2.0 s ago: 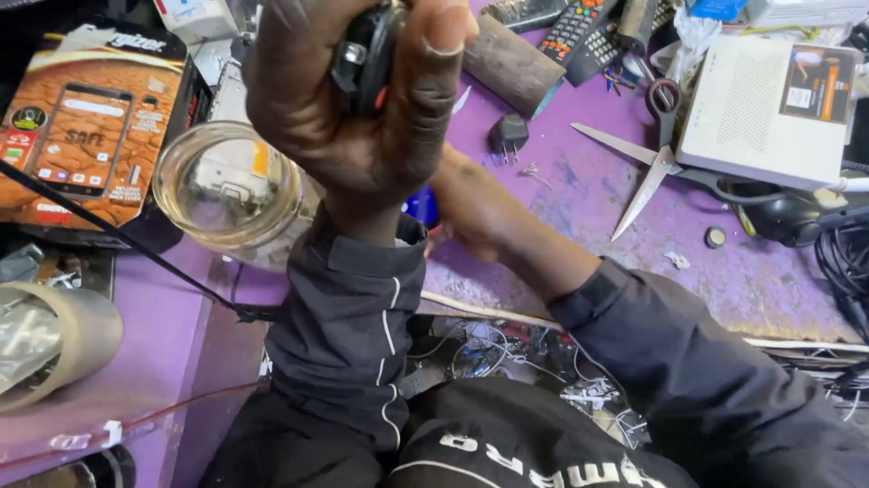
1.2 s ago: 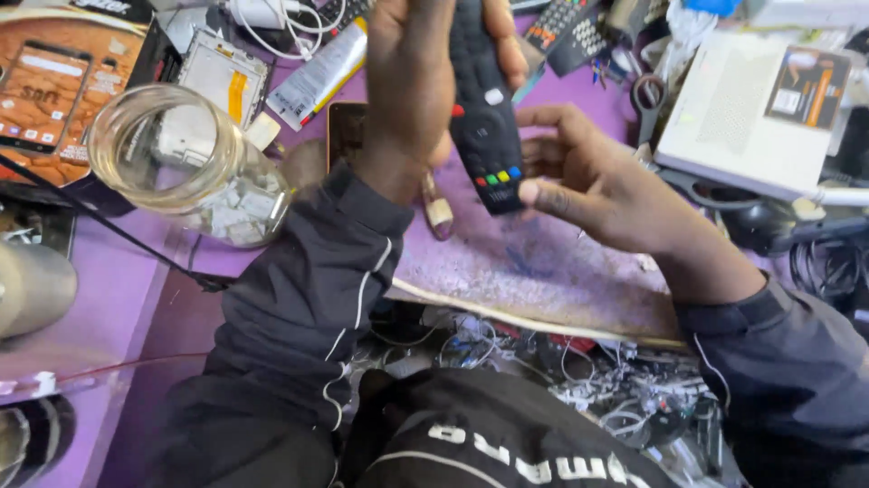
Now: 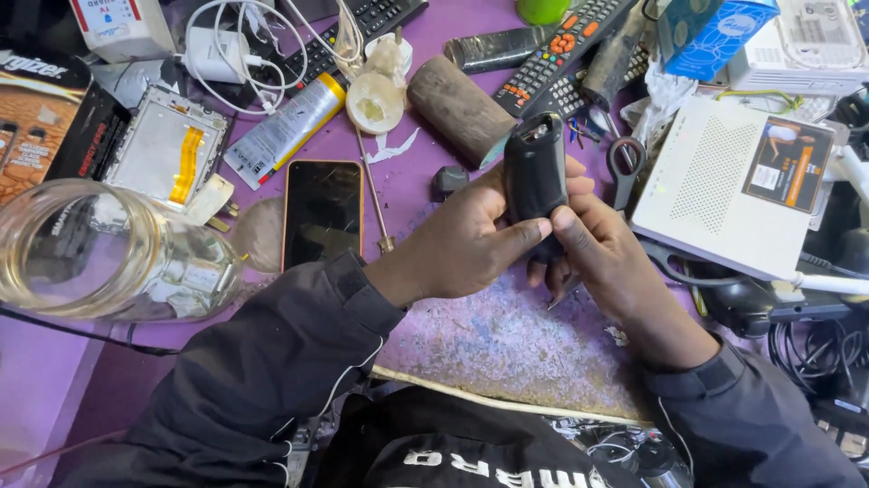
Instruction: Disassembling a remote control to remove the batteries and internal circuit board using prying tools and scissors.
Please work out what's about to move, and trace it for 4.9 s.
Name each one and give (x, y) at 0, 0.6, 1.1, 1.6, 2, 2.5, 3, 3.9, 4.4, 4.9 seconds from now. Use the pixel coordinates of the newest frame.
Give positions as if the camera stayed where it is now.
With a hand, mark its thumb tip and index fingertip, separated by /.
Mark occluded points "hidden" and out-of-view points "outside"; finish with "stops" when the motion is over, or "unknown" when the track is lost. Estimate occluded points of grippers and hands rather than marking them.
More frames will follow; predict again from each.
black remote control body: (538, 183) (511, 160) (474, 140) (490, 160) (496, 173) (515, 181) (509, 185) (507, 193) (513, 186) (491, 160)
black battery cover: (546, 241) (537, 218) (587, 149) (559, 164) stops
green battery: hidden hidden (495, 217) (505, 234) (512, 243) (518, 258) (586, 241) (541, 302) (545, 288) (550, 224)
green battery: hidden hidden (478, 220) (489, 236) (497, 245) (501, 262) (506, 255) (507, 260) (544, 208) (578, 159)
left hand: (554, 221)/(577, 169) (535, 175)/(549, 139) (483, 118)/(501, 101) (501, 140)/(515, 132) (506, 152)/(523, 143) (533, 179)/(531, 178) (524, 166)/(529, 166) (524, 176)/(518, 179) (528, 181)/(513, 157) (515, 176)/(493, 118)
right hand: (557, 212)/(543, 231) (541, 219)/(542, 221) (578, 195)/(578, 156) (559, 207)/(560, 185) (527, 247)/(523, 219) (531, 246)/(539, 247) (584, 213)/(566, 205) (518, 296)/(494, 280) (497, 286)/(514, 278) (595, 170)/(572, 147)

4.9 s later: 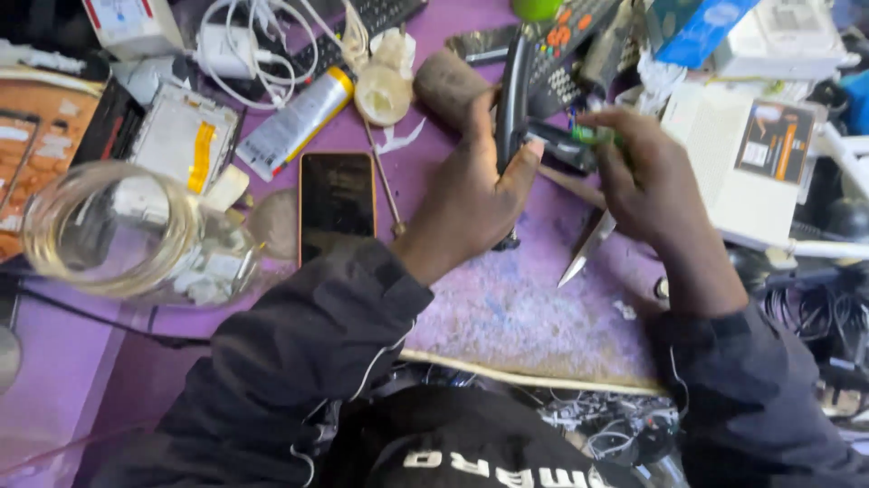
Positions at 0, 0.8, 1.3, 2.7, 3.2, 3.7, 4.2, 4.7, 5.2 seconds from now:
black remote control body: (511, 133) (524, 150) (533, 141) (542, 141) (539, 125) (542, 137) (560, 161) (574, 196) (576, 184)
green battery: (573, 190) (569, 115) (593, 122) stops
green battery: (589, 134) (569, 145) stops
left hand: (536, 146)/(510, 93) (525, 146)/(539, 111) (534, 135)/(535, 81) (563, 167)/(531, 81) (553, 208)/(522, 91) (556, 222)/(543, 106) (558, 249)/(562, 129) (556, 265)/(571, 170) (558, 233)/(582, 170)
right hand: (606, 144)/(583, 123) (576, 124)/(572, 106) (554, 172)/(552, 152) (555, 187)/(550, 154) (553, 189)/(556, 145) (556, 190)/(562, 138) (577, 189)/(611, 70) (605, 165)/(609, 102) (603, 166)/(645, 112)

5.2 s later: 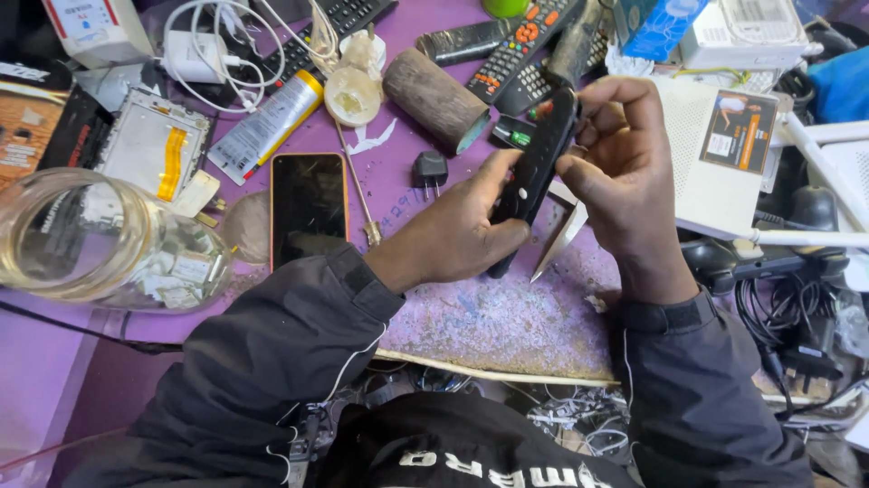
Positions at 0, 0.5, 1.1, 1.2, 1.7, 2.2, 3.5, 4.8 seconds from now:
black remote control body: (534, 176) (549, 184) (549, 185) (549, 185) (549, 181) (539, 180) (526, 172) (544, 149)
black remote front shell with buttons: hidden hidden hidden hidden hidden hidden (507, 167) (478, 154)
green and brown circuit board: hidden hidden hidden hidden hidden hidden (510, 163) (494, 149)
left hand: (519, 225)/(542, 163) (545, 239)/(553, 159) (550, 239)/(555, 162) (549, 242)/(557, 165) (543, 238)/(546, 183) (514, 230)/(541, 97) (516, 182)/(529, 101) (489, 135)/(496, 58)
right hand: (556, 157)/(591, 103) (559, 187)/(617, 152) (557, 195)/(613, 122) (557, 197)/(610, 121) (529, 212)/(566, 129) (516, 222)/(544, 138) (490, 253)/(490, 172) (507, 236)/(510, 172)

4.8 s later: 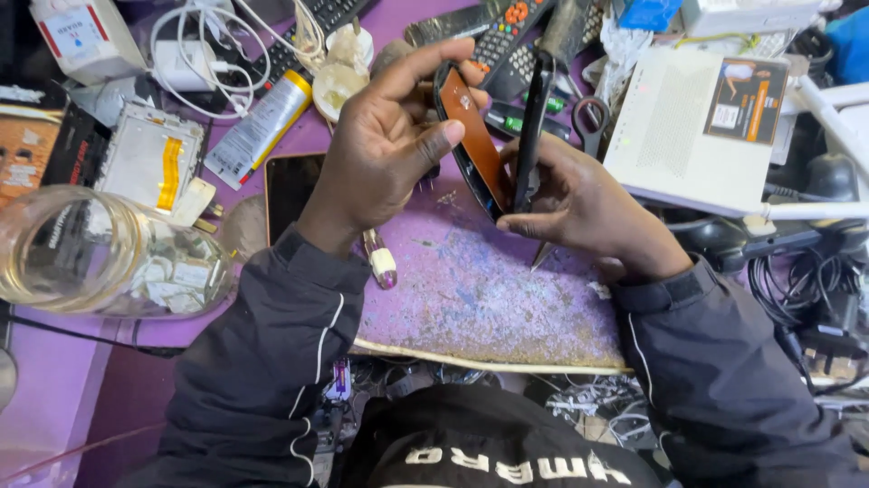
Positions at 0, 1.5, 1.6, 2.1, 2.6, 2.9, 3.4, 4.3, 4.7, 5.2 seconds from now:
black remote control body: (531, 136) (623, 80) (644, 62) (689, 22) (644, 59) (603, 77) (551, 109) (502, 142) (523, 145) (536, 152)
black remote front shell with buttons: (462, 146) (466, 129) (477, 126) (516, 70) (517, 92) (485, 92) stops
green and brown circuit board: (475, 140) (605, 82) (628, 65) (687, 23) (635, 64) (587, 79) (540, 106) (510, 138) (552, 154) (542, 148)
left hand: (461, 127)/(465, 47) (446, 108)/(432, 65) (453, 105)/(432, 51) (489, 60)/(483, 14) (484, 73)/(484, 39) (515, 138)/(510, 101) (511, 292)/(503, 232) (522, 257)/(520, 225) (511, 278)/(498, 255) (496, 265)/(495, 232)
right hand: (498, 227)/(497, 162) (592, 141)/(592, 101) (602, 127)/(607, 89) (643, 118)/(641, 67) (620, 136)/(614, 85) (585, 166)/(571, 118) (568, 196)/(527, 156) (541, 221)/(529, 158) (504, 237)/(539, 194) (511, 219)/(539, 182)

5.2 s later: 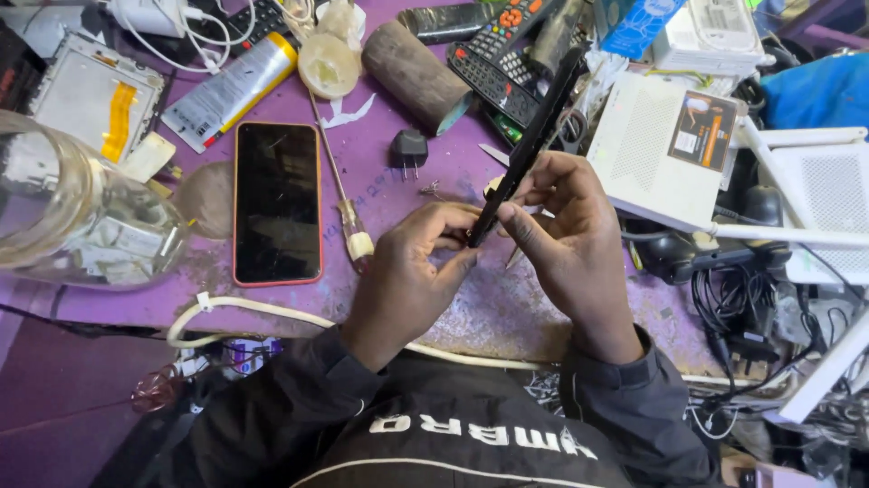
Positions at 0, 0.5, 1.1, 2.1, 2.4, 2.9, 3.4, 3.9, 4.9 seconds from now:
black remote control body: (528, 146) (520, 137) (512, 121) (472, 117) (522, 83) (495, 69) stops
green and brown circuit board: (540, 141) (533, 127) (579, 135) (633, 158) (630, 165) (586, 188) (539, 230) (530, 234) (525, 241)
left hand: (481, 254)/(484, 221) (472, 245)/(471, 227) (482, 239)/(466, 223) (486, 193)/(477, 186) (536, 132)/(516, 130) (513, 136)/(496, 104) (509, 203)/(496, 150) (482, 184)/(485, 154) (467, 180)/(472, 163)
right hand: (503, 208)/(533, 175) (496, 196)/(520, 161) (528, 199)/(536, 142) (584, 212)/(584, 163) (597, 220)/(581, 165) (599, 243)/(542, 193) (583, 281)/(511, 248) (581, 284)/(510, 259) (580, 286)/(513, 266)

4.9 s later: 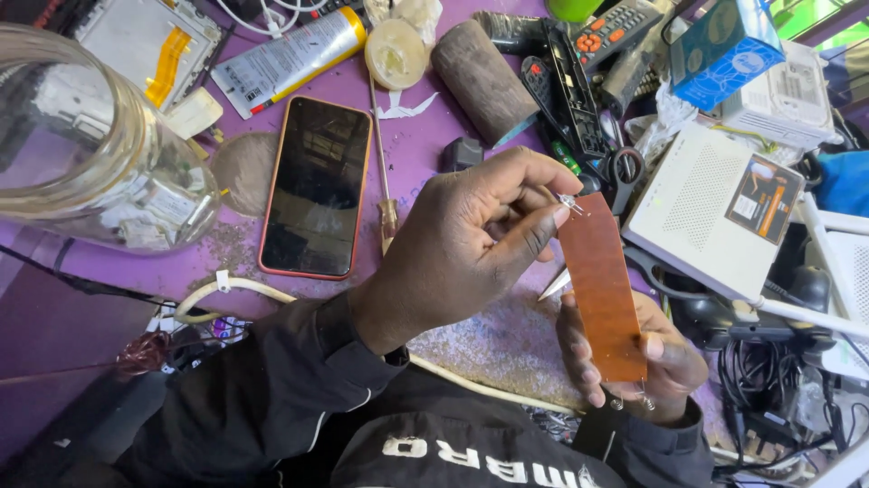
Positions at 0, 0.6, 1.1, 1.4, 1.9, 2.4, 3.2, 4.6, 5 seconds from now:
green and brown circuit board: (602, 286) (597, 277) (596, 272) (594, 270) (591, 272) (588, 270) (581, 269) (566, 264) (570, 266)
left hand: (567, 213)/(571, 195) (555, 200)/(561, 184) (552, 198)/(559, 178) (551, 195)/(556, 182) (548, 194)/(551, 187) (544, 192)/(550, 186) (541, 194)/(546, 178) (550, 204)/(572, 186) (555, 211)/(576, 189)
right hand: (645, 343)/(566, 304) (646, 332)/(581, 298) (648, 324)/(589, 283) (645, 324)/(587, 291) (642, 324)/(576, 298) (637, 322)/(574, 294) (626, 319)/(569, 289) (572, 341)/(572, 275) (559, 325)/(581, 272)

